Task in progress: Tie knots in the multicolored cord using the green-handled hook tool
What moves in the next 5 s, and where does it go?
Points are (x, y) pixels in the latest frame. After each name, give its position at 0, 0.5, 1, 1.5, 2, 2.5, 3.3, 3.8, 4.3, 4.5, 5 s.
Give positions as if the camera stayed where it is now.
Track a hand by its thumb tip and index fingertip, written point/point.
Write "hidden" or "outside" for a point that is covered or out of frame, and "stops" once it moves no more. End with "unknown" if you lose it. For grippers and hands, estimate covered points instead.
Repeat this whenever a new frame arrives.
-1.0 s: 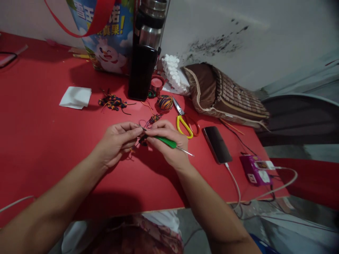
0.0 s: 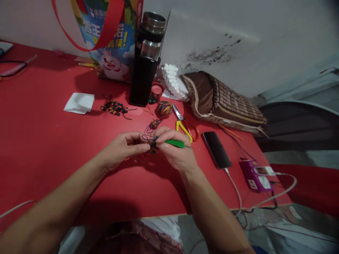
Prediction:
green-handled hook tool: (173, 143) (177, 136) (169, 147) (160, 135) (167, 143) (169, 140) (164, 146) (166, 142) (164, 144) (164, 144) (159, 147)
multicolored knotted cord piece: (153, 145) (159, 138) (147, 138) (147, 140) (139, 145) (145, 141) (141, 140) (143, 135) (142, 138) (142, 138) (142, 142)
left hand: (155, 146)/(151, 145) (143, 140)/(139, 149) (153, 140)/(147, 119) (152, 140)/(148, 120) (147, 143)/(155, 138) (150, 140)/(151, 119) (149, 147)/(149, 120) (151, 138)/(145, 114) (148, 137)/(141, 110) (148, 136)/(140, 110) (150, 136)/(139, 113)
right hand: (155, 144)/(158, 141) (158, 132)/(161, 130) (153, 137)/(150, 137) (165, 126)/(154, 130) (157, 133)/(151, 139) (164, 131)/(156, 137) (148, 141)/(148, 139) (150, 137)/(150, 132) (153, 137)/(150, 132) (153, 137)/(149, 133) (149, 143)/(147, 133)

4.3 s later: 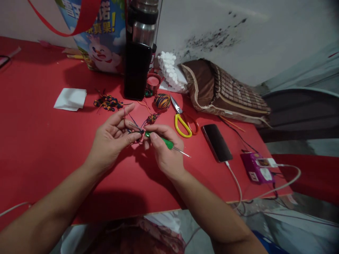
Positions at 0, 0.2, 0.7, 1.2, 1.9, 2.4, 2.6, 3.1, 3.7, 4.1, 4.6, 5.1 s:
green-handled hook tool: (161, 140) (161, 140) (155, 144) (161, 141) (164, 141) (166, 143) (166, 144) (167, 145) (166, 138) (161, 143) (165, 146) (170, 142)
multicolored knotted cord piece: (138, 135) (138, 135) (138, 139) (132, 135) (128, 134) (127, 138) (127, 138) (128, 139) (131, 139) (136, 138) (126, 136) (129, 140)
left hand: (143, 133)/(135, 105) (143, 132)/(134, 105) (145, 133)/(133, 108) (139, 130)/(132, 110) (134, 131)/(132, 110) (129, 135)/(136, 115) (129, 136)/(137, 117) (129, 138)/(139, 120) (138, 137)/(136, 110) (147, 135)/(135, 104) (131, 133)/(134, 111) (135, 137)/(137, 113)
right hand: (149, 133)/(145, 128) (149, 133)/(144, 129) (145, 140)/(142, 129) (152, 137)/(147, 127) (154, 138)/(149, 129) (155, 141)/(149, 133) (156, 141)/(150, 133) (155, 143)/(148, 134) (159, 134)/(153, 131) (150, 138)/(143, 132) (155, 142)/(147, 133) (161, 140)/(153, 132)

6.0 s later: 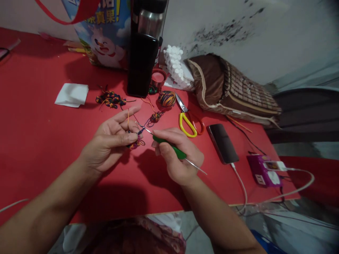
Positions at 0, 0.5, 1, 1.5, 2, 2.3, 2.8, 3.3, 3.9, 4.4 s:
green-handled hook tool: (169, 147) (178, 149) (176, 151) (179, 150) (177, 151) (180, 150) (175, 152) (176, 150) (175, 149) (170, 140)
multicolored knotted cord piece: (135, 140) (129, 140) (130, 140) (128, 140) (127, 140) (129, 139) (134, 143) (131, 142) (132, 146) (141, 146)
left hand: (143, 137)/(141, 108) (132, 139)/(146, 116) (133, 139)/(143, 114) (131, 139)/(145, 116) (130, 138)/(142, 114) (136, 139)/(144, 112) (145, 136)/(143, 106) (143, 134)/(142, 106) (144, 139)/(144, 108) (155, 145)/(134, 98)
right hand: (158, 144)/(152, 132) (165, 146)/(158, 137) (160, 147)/(153, 140) (163, 146)/(156, 138) (161, 147)/(153, 140) (163, 148)/(157, 141) (159, 148)/(152, 140) (161, 146)/(153, 137) (163, 150)/(155, 141) (154, 140)/(154, 136)

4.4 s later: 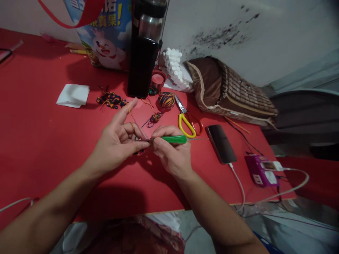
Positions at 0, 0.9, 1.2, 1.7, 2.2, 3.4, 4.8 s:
multicolored knotted cord piece: (141, 145) (150, 138) (148, 137) (147, 134) (146, 135) (145, 133) (144, 132)
left hand: (155, 144)/(135, 99) (150, 143)/(138, 101) (149, 134)/(138, 103) (148, 135)/(137, 105) (146, 134)/(139, 109) (149, 137)/(141, 114) (148, 133)/(138, 109)
right hand: (154, 139)/(154, 136) (155, 134)/(153, 129) (151, 134)/(156, 126) (151, 131)/(156, 125) (147, 137)/(153, 130) (148, 135)/(153, 127) (150, 135)/(153, 128)

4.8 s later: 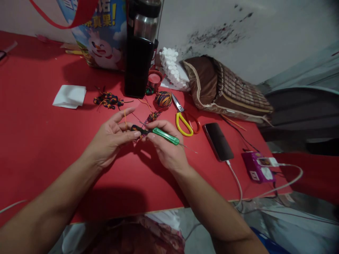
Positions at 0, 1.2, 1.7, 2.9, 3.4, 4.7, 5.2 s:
green-handled hook tool: (166, 136) (162, 139) (164, 143) (163, 139) (164, 134) (172, 135) (171, 134)
left hand: (144, 133)/(135, 109) (146, 133)/(135, 102) (142, 131)/(136, 106) (145, 133)/(138, 109) stops
right hand: (147, 134)/(150, 127) (148, 132)/(144, 130) (144, 135)/(147, 135) (152, 130)/(150, 122) (155, 131)/(152, 122) (169, 123)/(160, 132) (167, 120)/(158, 130)

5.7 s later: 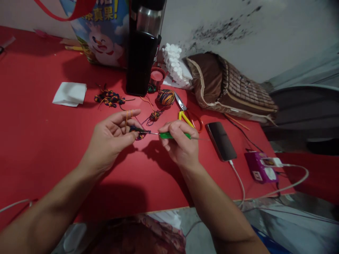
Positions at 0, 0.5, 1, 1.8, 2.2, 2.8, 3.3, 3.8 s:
green-handled hook tool: (175, 135) (174, 137) (166, 145) (157, 144) (164, 142) (166, 144) (166, 144) (162, 146)
multicolored knotted cord piece: (138, 132) (137, 131) (136, 129) (139, 131) (139, 128) (134, 125) stops
left hand: (142, 133)/(140, 111) (142, 133)/(139, 111) (140, 132)/(135, 112) (144, 129)/(136, 109) (141, 127)/(133, 106) (137, 123)/(127, 102) (139, 123)/(130, 103) (140, 126)/(130, 103)
right hand: (170, 122)/(161, 131) (167, 124)/(158, 129) (156, 134)/(147, 136) (144, 141)/(142, 131) (150, 137)/(148, 131) (156, 138)/(149, 134) (154, 137)/(148, 133) (148, 138)/(143, 136)

